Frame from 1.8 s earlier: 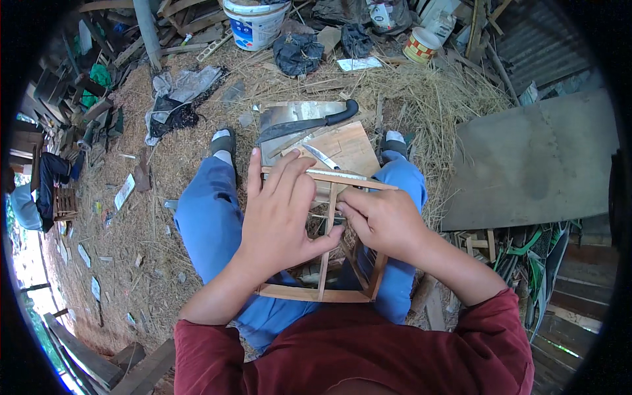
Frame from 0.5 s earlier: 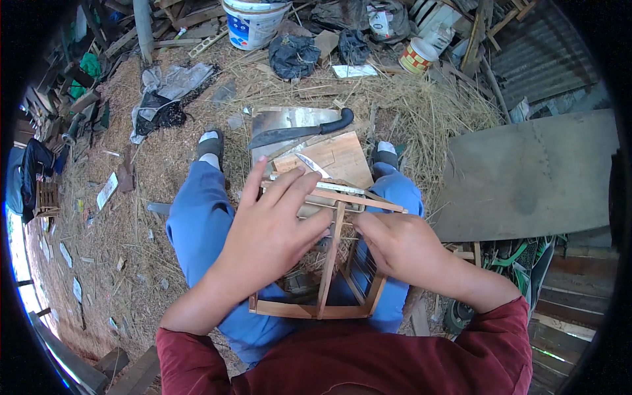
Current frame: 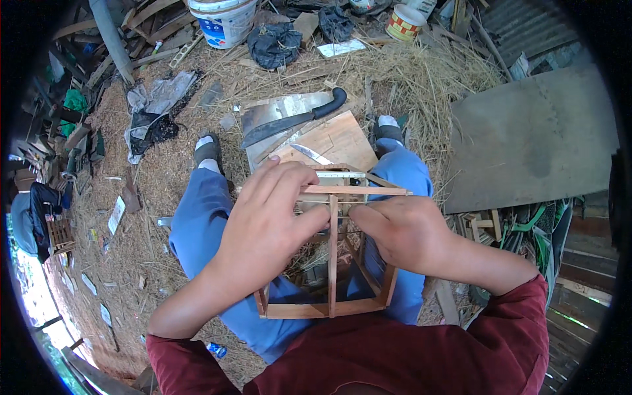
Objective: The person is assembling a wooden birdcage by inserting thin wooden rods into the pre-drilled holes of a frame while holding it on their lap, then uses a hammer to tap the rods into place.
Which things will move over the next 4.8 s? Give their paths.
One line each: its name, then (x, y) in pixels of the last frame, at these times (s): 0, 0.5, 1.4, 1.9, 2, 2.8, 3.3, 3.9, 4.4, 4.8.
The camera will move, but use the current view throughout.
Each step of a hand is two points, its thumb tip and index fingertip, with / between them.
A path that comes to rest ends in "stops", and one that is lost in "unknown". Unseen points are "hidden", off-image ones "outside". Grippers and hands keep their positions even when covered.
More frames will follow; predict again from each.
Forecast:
wooden birdcage frame: (328, 247) (324, 241) (325, 242) (324, 249) (325, 249) (330, 230) (322, 227) (311, 213) (314, 210) (308, 209)
thin wooden rod: (336, 202) (338, 204) (340, 200) (335, 201) (332, 200) (317, 209) (293, 215) (302, 229) (306, 240) (310, 241)
left hand: (315, 228)/(314, 214) (308, 226)/(310, 218) (304, 227)/(310, 217) (311, 228)/(309, 215) (311, 228)/(310, 217) (298, 232)/(301, 226) (300, 234)/(293, 236) (308, 245)/(299, 242) (306, 253)/(306, 230) (306, 251)/(304, 227)
right hand: (370, 231)/(367, 223) (360, 232)/(354, 222) (364, 232)/(359, 221) (375, 206)/(375, 187) (364, 210)/(361, 186) (343, 194)/(352, 205) (329, 209)/(336, 203) (335, 234)/(350, 205) (338, 239)/(350, 211) (333, 241)/(344, 206)

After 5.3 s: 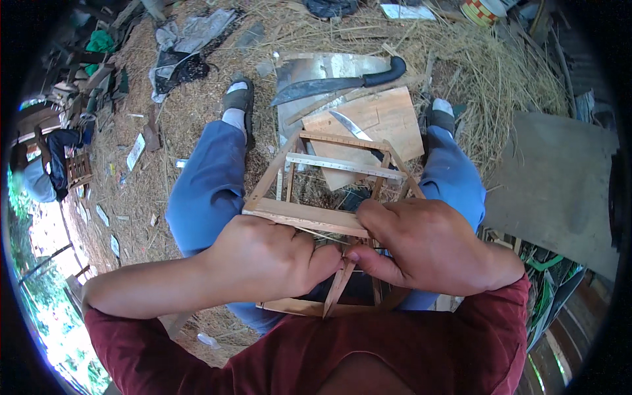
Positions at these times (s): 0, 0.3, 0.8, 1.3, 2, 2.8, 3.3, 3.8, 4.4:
wooden birdcage frame: (328, 219) (329, 224) (331, 224) (341, 251) (333, 266) (331, 262) (333, 258) (347, 274) (363, 240)
thin wooden rod: (324, 237) (324, 237) (325, 234) (326, 213) (345, 213) (339, 211) (340, 208) (364, 215) (364, 215)
left hand: (311, 257)/(311, 245) (318, 252)/(300, 254) (321, 255)/(295, 256) (327, 251)/(311, 245) (299, 239)/(297, 182) (304, 222)/(294, 181) (299, 221)/(291, 182) (293, 231)/(291, 187) (342, 246)/(299, 194)
right hand: (348, 259)/(376, 227) (345, 256)/(374, 226) (347, 254)/(376, 224) (390, 254)/(407, 225) (393, 263)/(392, 250) (384, 258)/(380, 253) (381, 253)/(374, 246) (441, 252)/(449, 241) (424, 108)/(429, 113)

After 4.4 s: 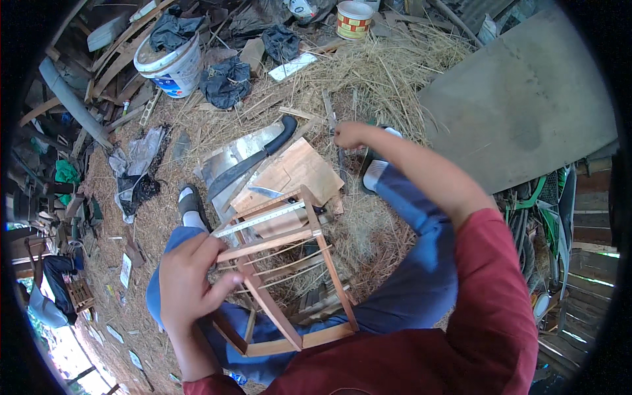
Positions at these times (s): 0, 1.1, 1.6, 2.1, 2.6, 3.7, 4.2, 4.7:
wooden birdcage frame: (281, 272) (287, 274) (291, 284) (247, 244) (250, 248) (255, 250) stops
hammer: (341, 153) (355, 155) (389, 157) (414, 177) (377, 201) (379, 211) (374, 210) (368, 212)
left hand: (261, 280)/(224, 254) (263, 276)/(237, 248) (262, 264)/(244, 235) (217, 222)/(207, 187) (230, 204)/(225, 166) (262, 196)/(283, 182) stops
right hand: (334, 143)/(342, 145) (343, 157)/(355, 166) (386, 152)/(384, 163) (414, 206)/(404, 201) (384, 230)/(371, 234) (376, 227)/(371, 227) (371, 227)/(367, 227) (364, 232)/(360, 228)

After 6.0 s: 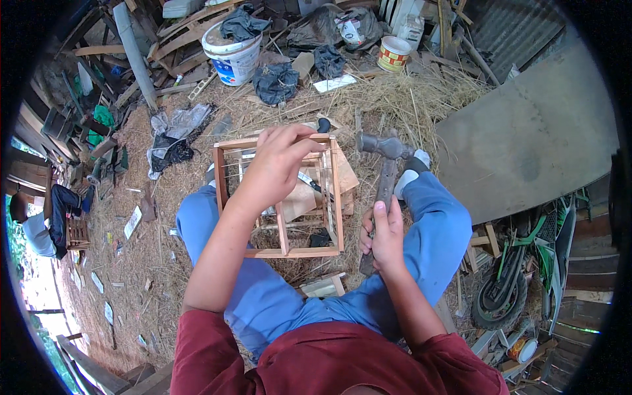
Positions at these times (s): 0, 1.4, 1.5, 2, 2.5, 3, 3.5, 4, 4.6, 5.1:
left hand: (297, 155)/(315, 148) (298, 152)/(315, 144) (298, 154)/(315, 146) (299, 155)/(319, 147) (297, 154)/(313, 145) (301, 154)/(298, 151) stops

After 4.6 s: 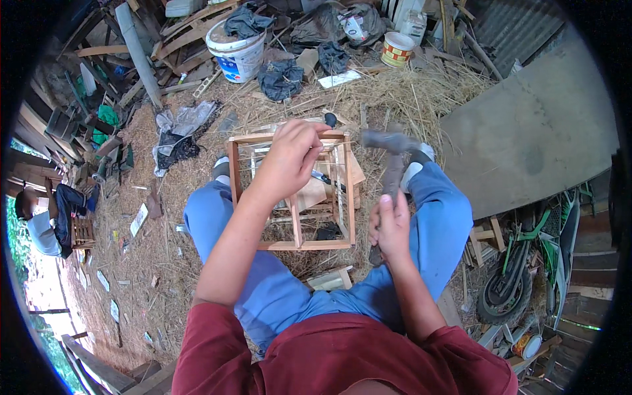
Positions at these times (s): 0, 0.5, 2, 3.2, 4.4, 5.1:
wooden birdcage frame: (293, 192) (292, 191) (293, 189) (284, 194) (291, 206) (290, 206)
hammer: (391, 183) (398, 182) (384, 194) (334, 149) stops
left hand: (313, 148)/(310, 146) (310, 148)/(308, 146) (312, 150)/(314, 144) (222, 122)/(252, 108) (245, 186)/(244, 149) (242, 191)/(240, 148)
right hand: (382, 194)/(378, 194) (385, 191)/(381, 195) (380, 198)/(381, 201) (349, 126)/(344, 122) (334, 177)/(340, 170) (333, 185)/(340, 179)

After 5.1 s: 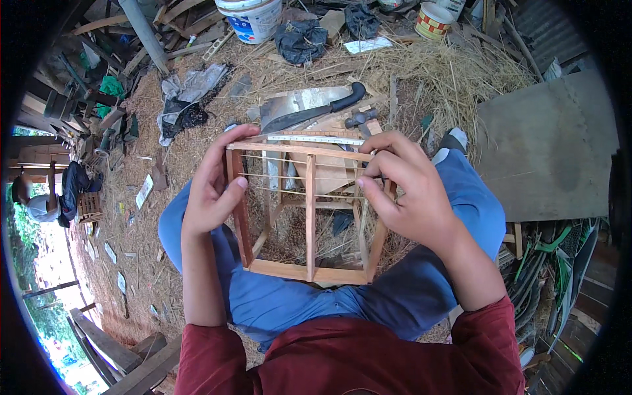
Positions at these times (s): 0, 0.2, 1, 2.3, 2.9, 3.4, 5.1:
wooden birdcage frame: (308, 207) (305, 210) (308, 211) (317, 215) (323, 217) (334, 218) (341, 223)
left hand: (248, 182)/(247, 126) (249, 175)/(246, 120) (254, 175)/(252, 126) (261, 182)/(262, 136) (275, 189)/(274, 145) (275, 176)/(294, 166) (286, 189)/(312, 189)
right hand: (364, 185)/(374, 178) (360, 191)/(371, 185) (366, 198)/(373, 194) (377, 218)/(374, 204) (384, 222)/(374, 207) (402, 230)/(391, 217) (392, 249)/(382, 233)

